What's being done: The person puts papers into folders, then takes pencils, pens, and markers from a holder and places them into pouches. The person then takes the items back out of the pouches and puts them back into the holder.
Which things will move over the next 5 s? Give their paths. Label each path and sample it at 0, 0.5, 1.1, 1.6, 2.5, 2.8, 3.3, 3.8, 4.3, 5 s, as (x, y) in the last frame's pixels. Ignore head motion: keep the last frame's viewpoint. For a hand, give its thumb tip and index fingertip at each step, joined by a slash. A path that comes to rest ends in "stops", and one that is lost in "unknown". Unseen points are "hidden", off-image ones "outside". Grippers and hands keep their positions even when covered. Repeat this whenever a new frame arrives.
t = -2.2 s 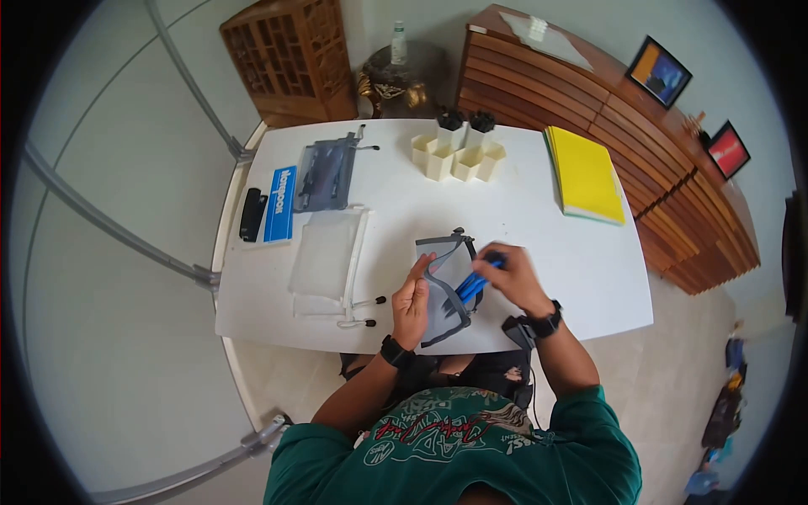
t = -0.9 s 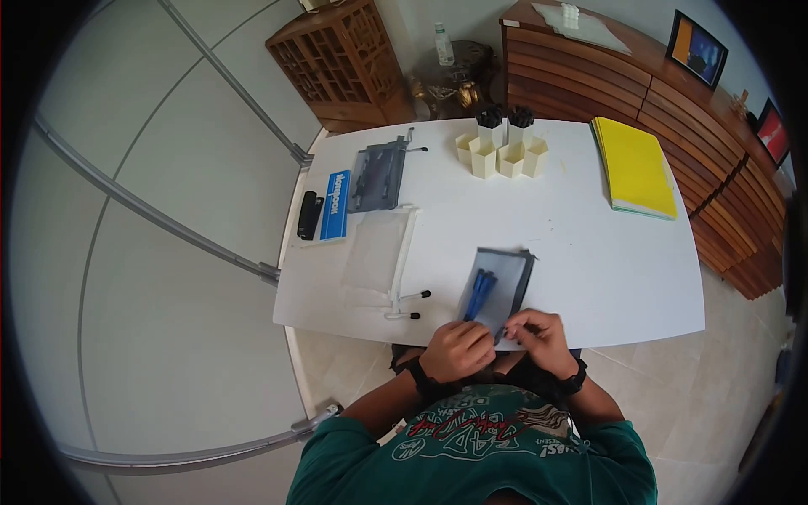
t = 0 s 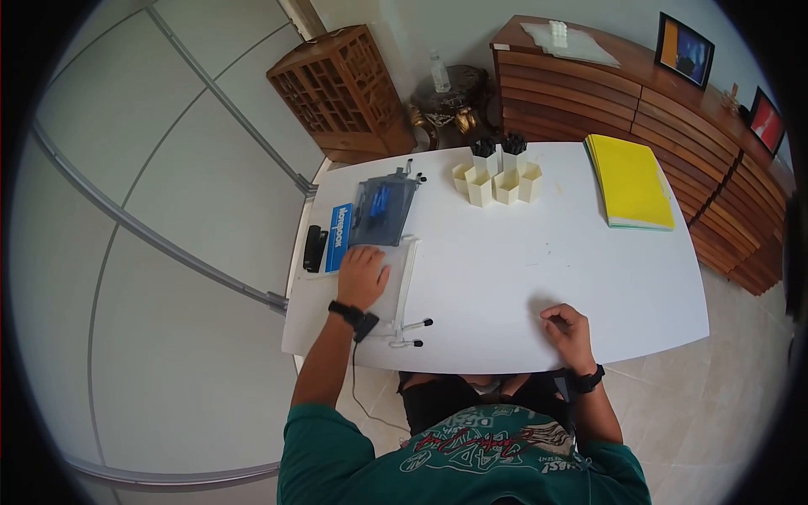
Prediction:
white mesh zipper pouch: (384, 282) (387, 292) (484, 306) (491, 319) (490, 322) (490, 322) (489, 321) (476, 304) (488, 328) (494, 311)
bunch of black pens: (514, 144) (514, 144) (514, 144) (514, 144) (509, 140) (510, 138) (516, 134) (561, 243) (506, 332) (493, 302)
left hand: (384, 269)/(382, 256) (398, 311)/(401, 296) (470, 330)/(467, 326) (502, 343)/(502, 321) (491, 331)/(487, 324) (491, 331)/(487, 324) (493, 330)/(486, 324) (481, 313)/(469, 301) (501, 333)/(490, 293) (498, 328)/(503, 296)
right hand: (546, 323)/(545, 316) (543, 324)/(542, 316) (522, 340)/(502, 334) (536, 347)/(504, 339) (498, 145)/(501, 132) (498, 140)/(504, 132) (507, 111)/(513, 107) (589, 205)/(589, 211) (506, 293)/(514, 297) (522, 307)/(520, 300)

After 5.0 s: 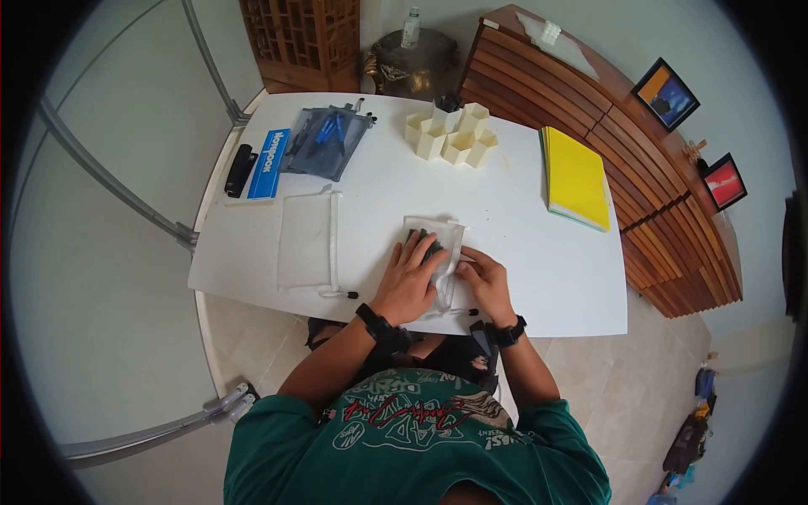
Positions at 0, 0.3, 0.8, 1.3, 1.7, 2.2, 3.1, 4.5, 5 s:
white mesh zipper pouch: (431, 265) (427, 264) (426, 259) (442, 283) (321, 193) (304, 147) stops
white mesh zipper pouch: (309, 241) (309, 241) (309, 241) (309, 241) (309, 241) (309, 241) (366, 274) (426, 228) (425, 228)
bunch of black pens: (429, 256) (423, 252) (422, 258) (432, 286) (328, 202) (300, 147) stops
left hand: (432, 284)/(442, 252) (436, 285)/(444, 262) (447, 322)/(444, 305) (418, 323)/(413, 322) (300, 186)/(296, 182) (326, 200)/(324, 180) (379, 279)/(382, 267) (435, 214)/(434, 219) (435, 215)/(435, 220)
right hand: (460, 266)/(457, 259) (456, 312)/(454, 300) (456, 295)/(454, 292) (499, 230)/(496, 231) (483, 237)/(480, 235) (483, 237)/(480, 238) (470, 249)/(467, 244) (431, 101)/(445, 90) (437, 90)/(444, 87)

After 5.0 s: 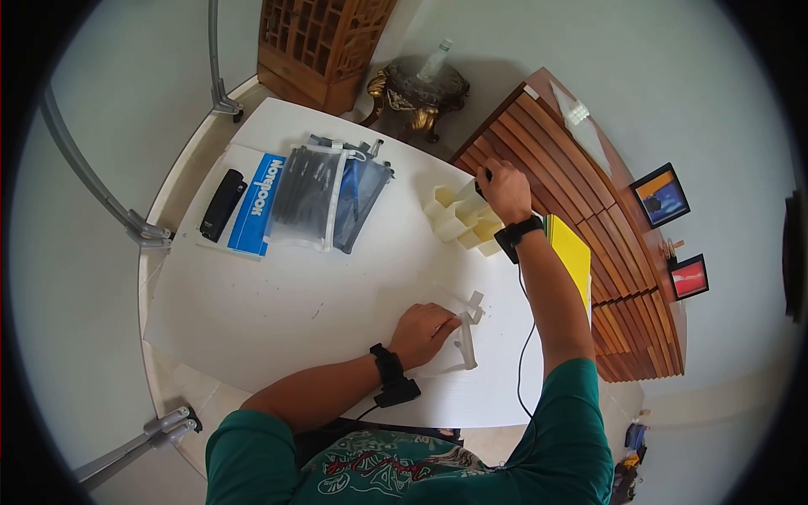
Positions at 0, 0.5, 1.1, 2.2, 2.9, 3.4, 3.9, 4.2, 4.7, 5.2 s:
white mesh zipper pouch: (444, 335) (454, 322) (461, 349) (475, 359) (463, 369) (469, 368) (457, 392) (447, 377) (447, 381) (402, 325)
bunch of black markers: (484, 182) (567, 241) (438, 343) (457, 337) (441, 349) (444, 355) (434, 381) (425, 368) (428, 374) (394, 330)
left hand: (456, 321)/(452, 324) (448, 310)/(449, 307) (453, 329)/(468, 313) (451, 357)/(462, 349) (443, 378)/(451, 370) (454, 412)/(451, 413) (441, 435)/(438, 441) (433, 424)/(433, 429) (430, 430)/(438, 431) (388, 337)/(396, 333)
right hand: (482, 169)/(488, 167) (605, 220)/(603, 224) (464, 311)/(461, 308) (459, 400)/(463, 396) (477, 401)/(480, 396) (478, 401)/(480, 399) (461, 395)/(461, 389) (453, 403)/(450, 394) (463, 400)/(463, 397) (488, 375)/(490, 368)

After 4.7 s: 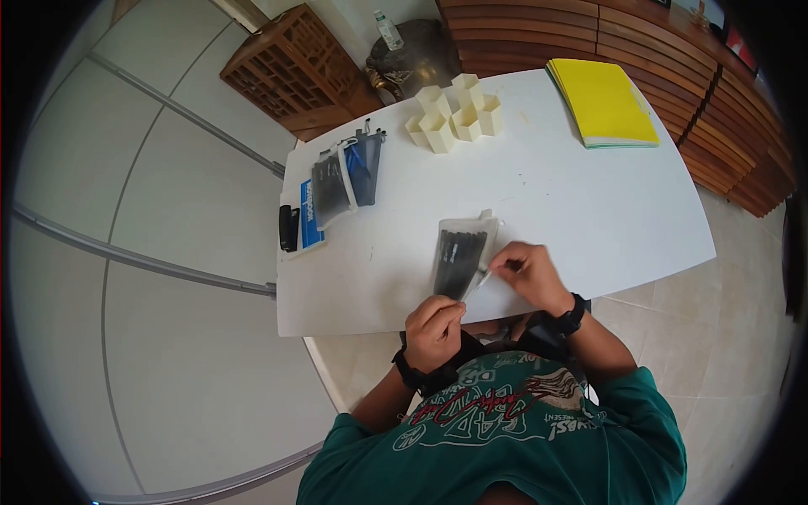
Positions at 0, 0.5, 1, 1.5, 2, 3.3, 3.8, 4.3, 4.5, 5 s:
white mesh zipper pouch: (462, 258) (394, 227) (375, 171) stops
bunch of black markers: (458, 261) (402, 235) (374, 174) stops
yellow folder: (603, 102) (603, 102) (603, 102) (602, 103) (524, 244) (501, 257) (495, 261) (485, 258) (487, 257) (500, 252)
white paper sheets: hidden hidden hidden hidden hidden (469, 173) (507, 220) (470, 212) (482, 213) (531, 213)
left hand: (458, 311)/(460, 308) (332, 232)/(327, 226) (409, 204)/(408, 192) (477, 212)/(476, 202) (485, 207)/(478, 183) (462, 198)/(461, 182) (441, 191)/(443, 187) (439, 188)/(440, 187) (438, 189)/(439, 187) (448, 191)/(442, 184)
right hand: (496, 274)/(493, 269) (544, 243)/(541, 233) (569, 222)/(563, 208) (612, 149)/(610, 143) (528, 326)/(518, 314) (553, 244)/(539, 227) (540, 225)/(534, 222) (524, 240)/(503, 240) (515, 248)/(500, 247) (551, 257)/(548, 241)

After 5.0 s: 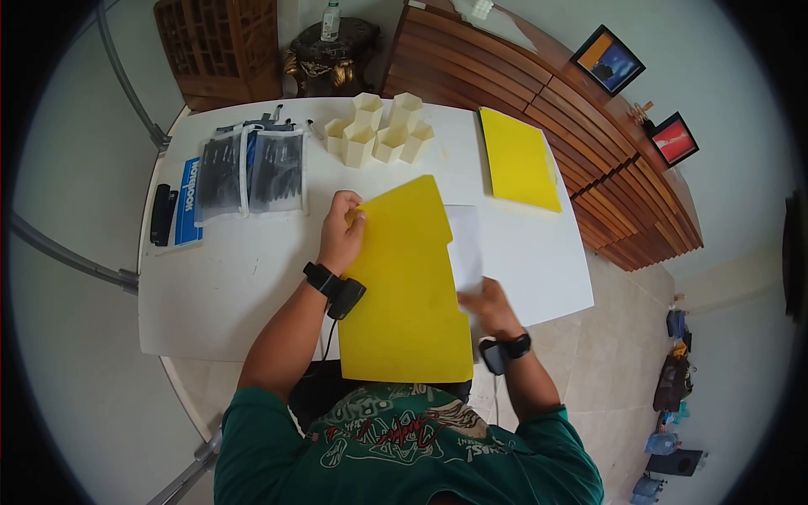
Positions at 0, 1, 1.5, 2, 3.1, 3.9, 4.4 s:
yellow folder: (519, 159) (519, 159) (516, 148) (417, 282) (410, 282) (384, 284) (401, 286)
white paper sheets: (467, 261) (537, 266) stops
white paper sheets: hidden hidden hidden hidden hidden (525, 293) (547, 273)
left hand: (359, 212)/(356, 203) (387, 242)/(390, 218) (387, 243)/(388, 220) (384, 232)/(376, 197) (369, 218)/(363, 210) (347, 204)/(354, 207) (368, 216)/(368, 208)
right hand: (459, 298)/(455, 282) (527, 217)/(529, 187) (541, 194)/(536, 185) (419, 363)/(404, 346) (453, 271)/(449, 252) (562, 288)/(557, 274) (570, 278)/(571, 262)

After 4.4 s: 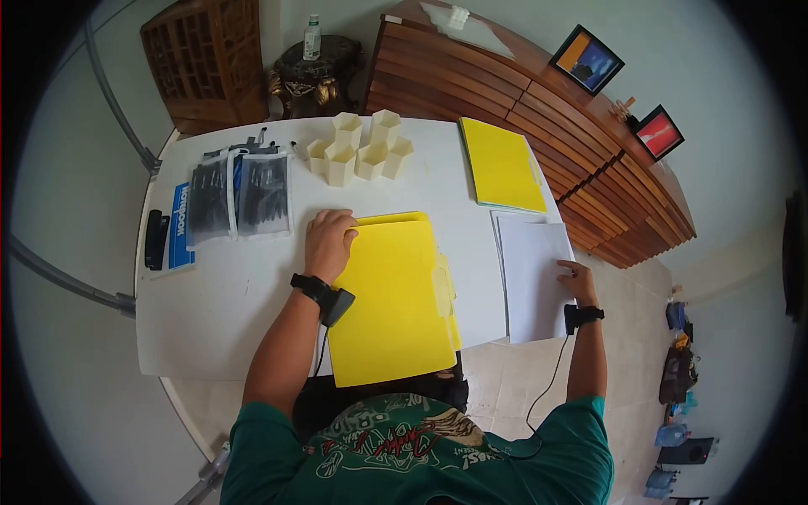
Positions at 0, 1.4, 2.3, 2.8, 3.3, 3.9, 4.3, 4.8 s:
yellow folder: (501, 164) (495, 159) (411, 299) (386, 298) (389, 297) (385, 299) (364, 300) (388, 291)
white paper sheets: hidden hidden hidden hidden hidden hidden (408, 280) (532, 277)
left hand: (352, 233)/(352, 226) (364, 250)/(361, 228) (366, 246)/(358, 218) (368, 252)/(359, 223) (364, 246)/(356, 222) (346, 231)/(345, 223) (321, 216)/(330, 219) (336, 222)/(336, 220)
right hand: (560, 281)/(560, 265) (495, 200)/(496, 195) (412, 385)/(399, 374) (415, 341)/(410, 318) (434, 291)/(432, 265) (437, 290)/(439, 257) (424, 308)/(410, 291) (561, 289)/(556, 269)

